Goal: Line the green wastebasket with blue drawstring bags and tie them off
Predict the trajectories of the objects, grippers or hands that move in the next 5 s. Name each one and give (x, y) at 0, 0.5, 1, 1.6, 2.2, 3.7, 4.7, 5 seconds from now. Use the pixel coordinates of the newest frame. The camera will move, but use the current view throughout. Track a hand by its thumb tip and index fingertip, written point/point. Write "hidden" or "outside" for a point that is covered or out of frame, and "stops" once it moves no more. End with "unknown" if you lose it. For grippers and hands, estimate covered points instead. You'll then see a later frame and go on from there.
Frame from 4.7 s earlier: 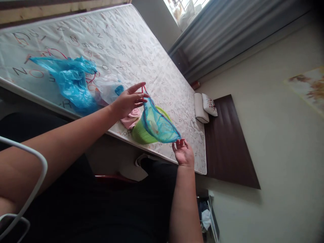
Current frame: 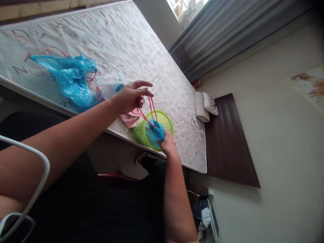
blue drawstring bag: (154, 133) (153, 136) (151, 136) (155, 137) (160, 123) (153, 138) (154, 128) (153, 138)
left hand: (149, 91)/(152, 87) (166, 113)/(172, 110) (160, 131)/(170, 120) (157, 117)/(154, 118) (140, 81)/(136, 94) (164, 130)/(169, 127) (158, 150)/(157, 152) (165, 141)/(159, 141)
right hand: (158, 140)/(162, 129) (158, 124)/(159, 122) (160, 123)/(156, 120) (176, 127)/(173, 131) (212, 138)/(214, 134) (182, 123)/(181, 129) (170, 127)/(173, 131) (173, 133)/(174, 134)

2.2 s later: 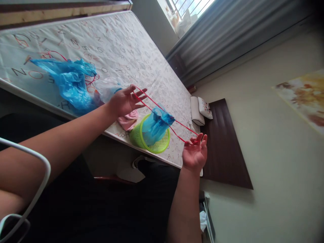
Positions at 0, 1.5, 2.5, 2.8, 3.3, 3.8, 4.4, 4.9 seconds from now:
blue drawstring bag: (156, 126) (150, 139) (151, 131) (149, 140) (150, 139) (152, 141) (150, 148) (152, 146)
left hand: (138, 86)/(134, 98) (160, 132)/(165, 129) (154, 152)/(153, 154) (161, 142)/(155, 143) (159, 126)/(159, 126) (161, 131)/(159, 133) (154, 147)/(154, 148) (161, 139)/(158, 143)
right hand: (204, 140)/(207, 136) (177, 126)/(176, 131) (166, 129)/(168, 134) (169, 135)/(170, 136) (162, 138)/(162, 141) (169, 138)/(168, 138) (153, 145)/(153, 145) (158, 139)/(158, 139)

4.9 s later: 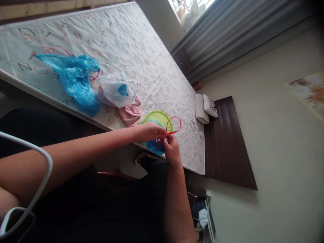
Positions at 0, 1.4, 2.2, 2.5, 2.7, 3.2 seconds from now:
blue drawstring bag: (155, 144) (155, 143) (161, 139) (161, 138) (162, 137) (152, 137)
left hand: (165, 137)/(162, 141) (163, 129)/(165, 130) (162, 137)/(162, 140) (163, 134)/(160, 137) (161, 131)/(162, 133) (162, 128)/(159, 132)
right hand: (161, 137)/(162, 137) (161, 136)/(160, 128) (186, 138)/(189, 128) (205, 144)/(208, 133) (207, 145)/(213, 136) (150, 141)/(158, 124)

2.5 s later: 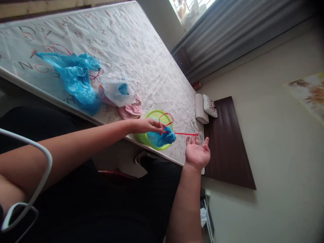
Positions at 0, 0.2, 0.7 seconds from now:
blue drawstring bag: (161, 137) (162, 136) (152, 136)
right hand: (204, 143)/(207, 132) (206, 144)/(212, 135) (151, 140)/(158, 123)

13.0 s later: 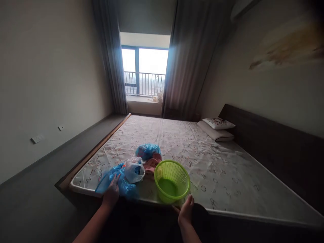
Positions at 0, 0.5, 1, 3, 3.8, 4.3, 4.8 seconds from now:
blue drawstring bag: (116, 182) (118, 181) (121, 182) (133, 205) (143, 207) (145, 215) (145, 218)
green plastic wastebasket: (172, 182) (171, 181) (168, 173) (165, 175) stops
left hand: (117, 185)/(122, 173) (125, 190)/(132, 178) (116, 186)/(119, 180) outside/(148, 241) (140, 205)/(139, 202) (140, 217)/(142, 215) (136, 205)/(136, 203)
right hand: (192, 194)/(194, 195) (181, 186)/(192, 184) (177, 184)/(182, 184) (142, 218)/(142, 211) (143, 230)/(143, 235) (156, 199)/(157, 194) (164, 198)/(165, 203)

